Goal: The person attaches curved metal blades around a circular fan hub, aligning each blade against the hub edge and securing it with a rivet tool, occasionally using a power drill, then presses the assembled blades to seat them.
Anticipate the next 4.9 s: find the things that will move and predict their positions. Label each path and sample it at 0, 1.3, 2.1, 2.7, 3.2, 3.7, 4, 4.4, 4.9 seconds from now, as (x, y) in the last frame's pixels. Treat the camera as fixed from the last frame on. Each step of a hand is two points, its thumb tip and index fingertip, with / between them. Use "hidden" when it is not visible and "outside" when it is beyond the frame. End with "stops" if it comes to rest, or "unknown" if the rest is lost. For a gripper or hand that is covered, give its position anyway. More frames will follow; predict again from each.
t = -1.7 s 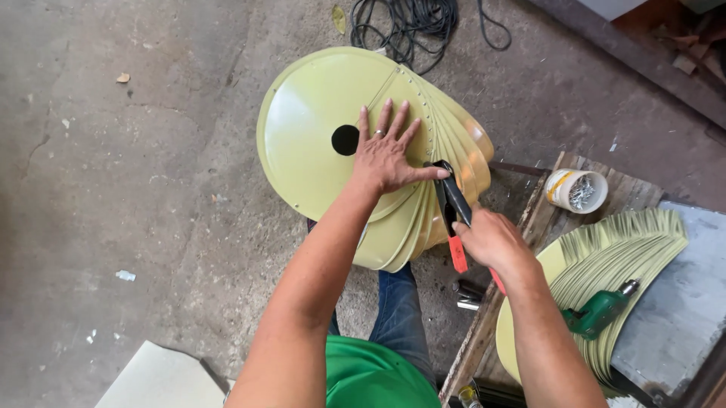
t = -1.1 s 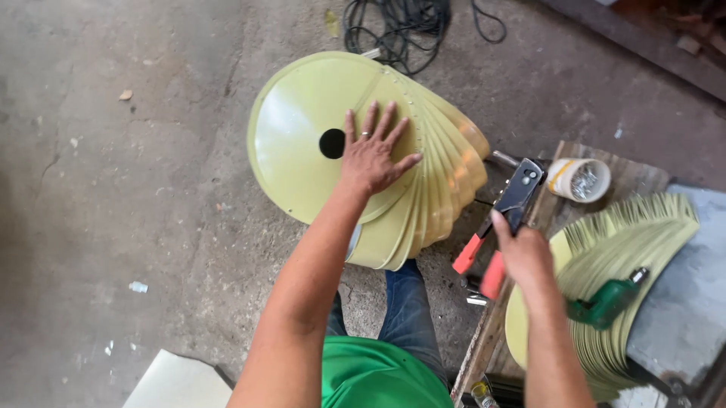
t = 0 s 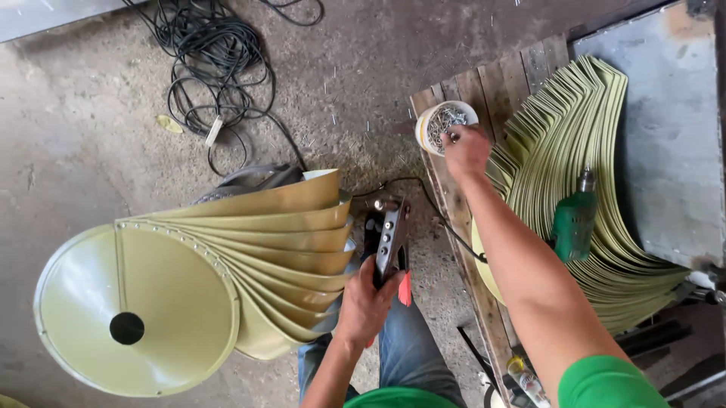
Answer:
hand riveter with red grips: (389, 244) (373, 282) (365, 275) (362, 278) (317, 387) outside outside (298, 399) (379, 287)
small silver rivet: hidden (462, 138) (439, 175) (406, 229) outside outside outside (331, 345) (354, 252)
left hand: (400, 275)/(388, 277) (380, 312)/(366, 292) (371, 307)/(360, 289) (364, 313)/(348, 288) outside/(292, 396) outside outside outside (377, 317)/(356, 301)
right hand: (442, 138)/(449, 131) (458, 135)/(460, 130) (425, 153)/(432, 147) (411, 225)/(413, 216) outside outside outside (309, 390)/(310, 376) (385, 319)/(383, 297)

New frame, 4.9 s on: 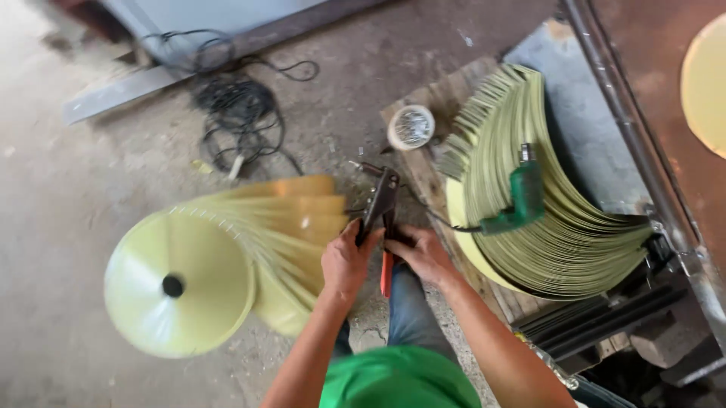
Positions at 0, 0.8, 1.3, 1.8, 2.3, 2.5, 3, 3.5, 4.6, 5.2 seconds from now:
hand riveter with red grips: (381, 215) (417, 122) (420, 144) stops
curved yellow-green metal blade: hidden (477, 265) (502, 290) (551, 393) (550, 255) (488, 236) (363, 272) (319, 298) (313, 293) (305, 276)
round fan hub with attached blades: (202, 275) (202, 275) (202, 275) (202, 275) (202, 275) (202, 275) (202, 275) (210, 251) (220, 249) (220, 256)
small silver rivet: (354, 163) (414, 74) (410, 77) (410, 77) hidden hidden hidden hidden hidden hidden
left hand: (381, 229)/(364, 225) (418, 143)/(409, 128) (469, 246)/(467, 221) (497, 241)/(479, 228) (537, 244)/(548, 244) (484, 259)/(481, 242) (361, 326)/(366, 317) (238, 314)/(260, 306) (217, 316)/(239, 303) (225, 327)/(245, 304)
right hand: (391, 244)/(388, 234) (487, 280)/(494, 279) (525, 326)/(524, 320) (561, 391)/(541, 372) (497, 395)/(479, 369) (448, 341)/(437, 317) (360, 246)/(364, 235) (321, 298)/(334, 260) (315, 298)/(329, 263) (305, 274)/(312, 239)

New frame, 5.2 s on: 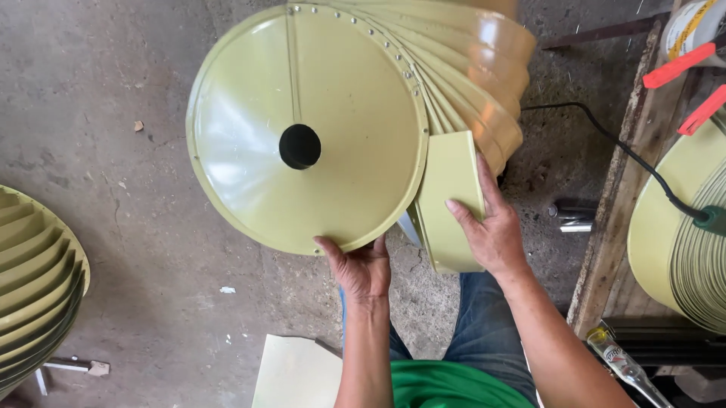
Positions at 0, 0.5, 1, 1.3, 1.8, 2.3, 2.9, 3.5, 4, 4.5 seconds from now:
curved yellow-green metal blade: (449, 204) (445, 183) (452, 188) (435, 185) (428, 201) (431, 197) (426, 196) (419, 195) (417, 204) (415, 211)
round fan hub with attached blades: (323, 130) (323, 120) (321, 114) (319, 114) (328, 114) (334, 102) (323, 115) stops
left hand: (314, 237)/(331, 204) (327, 206)/(347, 178) (325, 204)/(346, 174) (324, 207)/(345, 178) (331, 206)/(350, 181) (373, 155)/(363, 165) (357, 3)/outside (359, 1)/outside (361, 7)/outside unknown
right hand: (449, 201)/(480, 153) (443, 185)/(474, 135) (457, 189)/(487, 147) (443, 180)/(463, 136) (433, 163)/(447, 125) (436, 161)/(445, 128) (431, 154)/(437, 121) (429, 146)/(434, 117) (427, 148)/(433, 121) (428, 141)/(436, 111)

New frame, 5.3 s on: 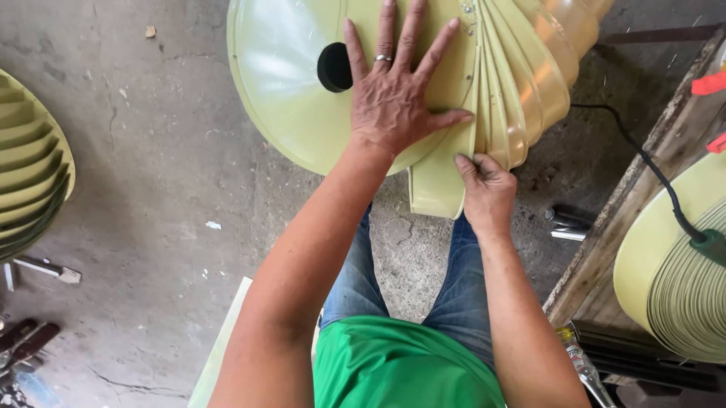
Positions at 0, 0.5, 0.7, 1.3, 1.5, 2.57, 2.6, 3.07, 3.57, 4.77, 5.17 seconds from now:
green power drill: (710, 246) (710, 246) (710, 246) (710, 246) (710, 246) outside outside (712, 262) outside (540, 87) (537, 77)
left hand: (472, 123)/(452, 18) (467, 123)/(456, 18) (466, 121)/(454, 19) (467, 123)/(449, 23) (467, 124)/(450, 23) (427, 113)/(396, 8) (426, 114)/(394, 7) (422, 133)/(379, 12) (437, 132)/(385, 10) (444, 114)/outside (443, 114)/outside
right hand: (459, 160)/(460, 160) (467, 159)/(466, 159) (470, 158)/(469, 156) (490, 188)/(493, 184) (489, 189)/(493, 180) outside/(706, 253) outside/(704, 251) outside/(723, 254) outside (547, 155)/(600, 87) (544, 146)/(595, 81)

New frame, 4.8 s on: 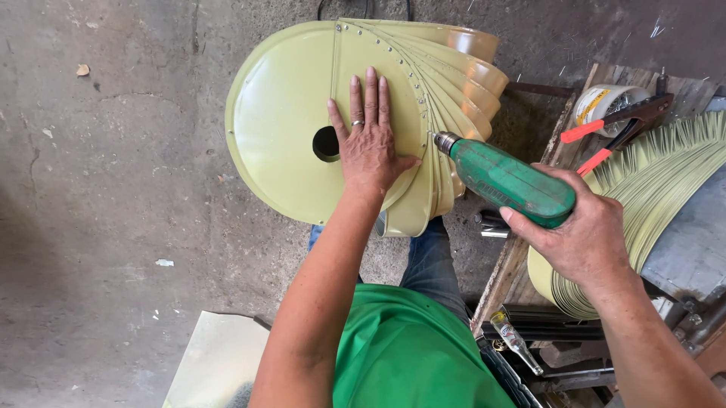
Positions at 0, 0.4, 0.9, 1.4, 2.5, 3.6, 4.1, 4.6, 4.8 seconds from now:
green power drill: (508, 181) (507, 176) (494, 170) (474, 161) (469, 153) (472, 151) stops
right hand: (505, 215)/(536, 170) (504, 209)/(532, 166) (493, 206)/(523, 155) (476, 197)/(501, 143) (472, 193)/(498, 139) (475, 190)/(500, 140) stops

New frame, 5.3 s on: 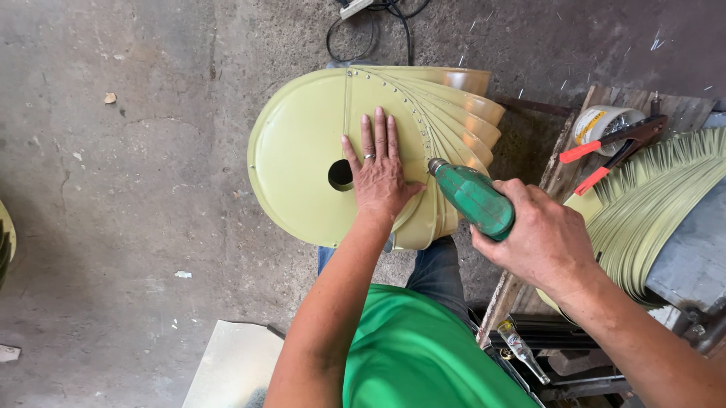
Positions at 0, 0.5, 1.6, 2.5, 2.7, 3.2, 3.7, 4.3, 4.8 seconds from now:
hand riveter with red grips: (618, 141) (618, 141) (618, 141) (618, 160) (635, 163) (592, 229) (443, 209) (439, 200) (442, 209)
green power drill: (473, 199) (473, 190) (552, 251) (609, 263) (598, 257) (623, 236) stops
left hand: (422, 192)/(385, 116) (422, 189)/(387, 112) (510, 236)/(472, 203) (567, 175)/(539, 170) (571, 180)/(547, 181) (540, 259)/(508, 243) (395, 186)/(376, 166) (383, 154)/(377, 147) (434, 125)/(423, 118)
right hand: (473, 228)/(496, 186) (471, 229)/(496, 185) (557, 286)/(586, 259) (633, 283)/(612, 262) (624, 277)/(604, 264) (562, 215)/(541, 207) (426, 196)/(438, 190) (424, 193)/(448, 185) (419, 189)/(437, 180)

